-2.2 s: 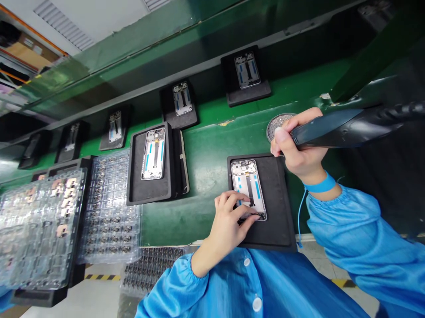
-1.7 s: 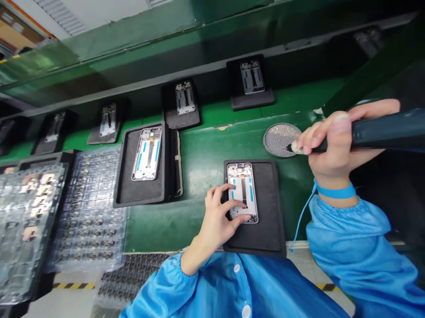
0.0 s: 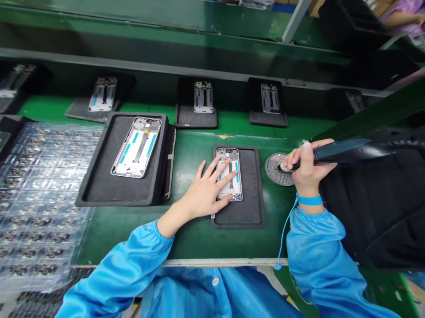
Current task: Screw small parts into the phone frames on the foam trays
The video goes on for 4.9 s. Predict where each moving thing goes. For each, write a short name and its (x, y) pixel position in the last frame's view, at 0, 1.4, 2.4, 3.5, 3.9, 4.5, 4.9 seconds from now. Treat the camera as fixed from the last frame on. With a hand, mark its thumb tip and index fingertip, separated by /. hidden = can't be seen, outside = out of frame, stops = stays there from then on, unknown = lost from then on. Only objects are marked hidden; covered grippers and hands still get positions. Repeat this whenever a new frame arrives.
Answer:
dark electric screwdriver: (335, 153) (291, 184) (327, 190) (367, 186) (368, 182) (342, 161) (335, 158)
black foam tray with phone frame: (237, 186) (237, 186) (230, 190) (195, 83) (195, 100) stops
black foam tray with phone frame: (267, 102) (267, 102) (267, 102) (267, 102) (247, 107) (235, 178) (232, 207)
small black component: (236, 197) (236, 197) (226, 200) hidden hidden hidden hidden
left hand: (230, 197)/(238, 173) (233, 197)/(242, 174) (204, 190)/(203, 176) (178, 108)/(183, 103) (220, 133)/(222, 127) (209, 213)/(221, 213) (220, 177)/(221, 160)
right hand: (304, 143)/(310, 150) (258, 186)/(265, 184) (279, 183)/(288, 182) (353, 164)/(344, 169) (352, 161)/(341, 166) (314, 148)/(315, 154) (310, 148)/(314, 153)

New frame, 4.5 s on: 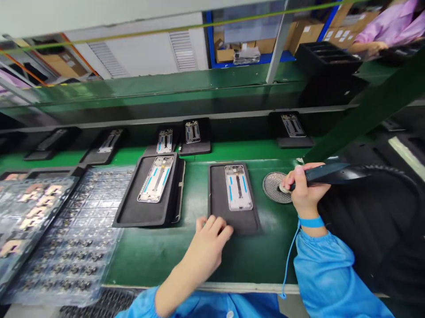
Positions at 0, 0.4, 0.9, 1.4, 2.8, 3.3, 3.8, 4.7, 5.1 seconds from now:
dark electric screwdriver: (323, 174) (318, 172) (319, 174) (263, 173) hidden hidden (277, 193) (298, 189) (302, 186)
black foam tray with phone frame: (232, 198) (235, 226) (234, 237) (237, 240) stops
small black component: hidden hidden hidden hidden hidden hidden hidden (125, 171) (243, 242)
left hand: (218, 235)/(229, 235) (225, 199)/(226, 183) (232, 203)/(234, 191) (238, 204)/(241, 195) (155, 241)/(166, 239) (121, 184)/(122, 183) (142, 176)/(134, 175) (129, 167)/(135, 174) (243, 238)/(244, 241)
right hand: (294, 166)/(303, 170) (291, 165)/(303, 169) (287, 165)/(299, 170) (234, 175)/(246, 175) unknown

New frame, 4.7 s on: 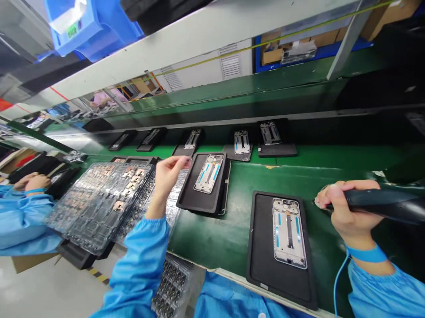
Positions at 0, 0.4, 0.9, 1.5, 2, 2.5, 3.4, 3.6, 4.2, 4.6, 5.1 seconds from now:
dark electric screwdriver: (379, 201) (388, 199) (388, 198) outside (424, 180) (412, 182) (337, 225) (333, 228) (388, 230) outside outside
black foam tray with phone frame: (282, 245) (282, 245) (282, 245) (277, 221) (276, 220) (276, 220) (276, 220) (276, 220) (279, 221) (274, 203) (276, 150)
flat black foam tray with phone frame: (238, 144) (238, 144) (238, 144) (238, 144) (238, 144) (238, 144) (238, 144) (238, 144) (238, 144) (238, 144) (277, 146)
small black component: (190, 160) (293, 244) (299, 256) (295, 238) (296, 238) (296, 238) (296, 238) (296, 238) (296, 238) (291, 219) hidden
left hand: (191, 157)/(192, 163) (290, 243)/(290, 247) (286, 253)/(290, 251) (287, 240)/(288, 208) (289, 240)/(290, 210) (290, 241)/(289, 211) (295, 236)/(297, 211) (296, 237)/(299, 212) (266, 209)/(266, 199) (254, 188)/(254, 181) (289, 128)/(282, 129)
right hand: (326, 188)/(341, 191) (332, 182)/(347, 187) (326, 181)/(335, 185) (381, 166)/(395, 176) (368, 169)/(386, 178) (359, 172)/(378, 180) (310, 227)/(319, 226) (308, 234)/(315, 228) unknown

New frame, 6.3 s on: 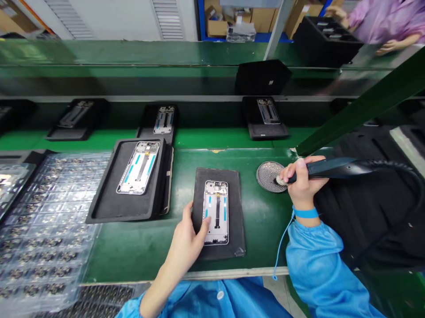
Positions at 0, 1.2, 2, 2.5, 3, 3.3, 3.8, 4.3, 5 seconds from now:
dark electric screwdriver: (325, 169) (252, 172) (245, 172) (246, 188) (270, 185) (287, 183) (297, 181) (291, 178) (291, 180)
flat black foam tray with phone frame: (218, 212) (230, 223) stops
small black component: hidden hidden hidden hidden (53, 257) (60, 241) (230, 247) stops
left hand: (207, 215)/(199, 202) (222, 199)/(228, 189) (223, 200)/(228, 184) (196, 252)/(202, 246) (62, 249)/(53, 256) (71, 236)/(60, 242) (227, 244)/(238, 226) (227, 249)/(232, 246) (229, 250)/(227, 238)
right hand: (296, 159)/(304, 165) (222, 175)/(237, 174) (212, 180)/(227, 177) (217, 193)/(235, 183) unknown

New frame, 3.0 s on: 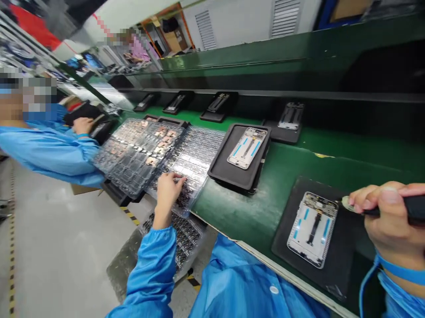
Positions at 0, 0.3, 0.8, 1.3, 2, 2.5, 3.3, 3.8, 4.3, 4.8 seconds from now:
flat black foam tray with phone frame: (316, 235) (316, 235) (316, 235) (316, 235) (316, 235) (314, 223) (327, 202) (332, 203) stops
small black component: (184, 178) (198, 170) (319, 250) (319, 251) (318, 252) (317, 250) (337, 222) stops
left hand: (183, 177)/(180, 178) (196, 171)/(190, 171) (302, 247)/(324, 238) (302, 251)/(308, 253) (304, 253)/(302, 241) (305, 250)/(306, 229) (318, 221)/(326, 203) (316, 219)/(334, 204) (317, 220)/(337, 210) (315, 206)/(329, 191)

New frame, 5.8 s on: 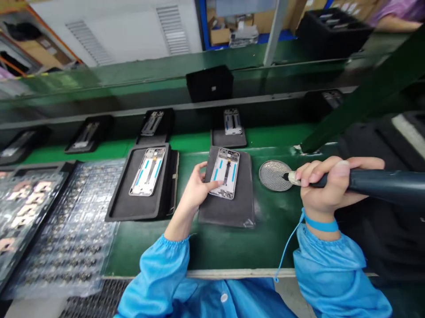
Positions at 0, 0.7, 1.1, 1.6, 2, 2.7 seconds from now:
dark electric screwdriver: (369, 183) (370, 170) (349, 163) (330, 156) (327, 157) (320, 157)
flat black foam tray with phone frame: (228, 186) (290, 108) stops
black foam tray with phone frame: (228, 126) (234, 125) (230, 143) (229, 206) (231, 226) (226, 221)
left hand: (226, 181)/(211, 163) (233, 148)/(233, 144) (225, 162)/(228, 163) (219, 190)/(223, 180) (228, 204)/(232, 187) (232, 198)/(234, 184)
right hand: (333, 161)/(343, 171) (329, 149)/(333, 159) (320, 147)/(326, 155) (294, 150)/(305, 156) (295, 150)/(306, 156) (290, 152)/(304, 156)

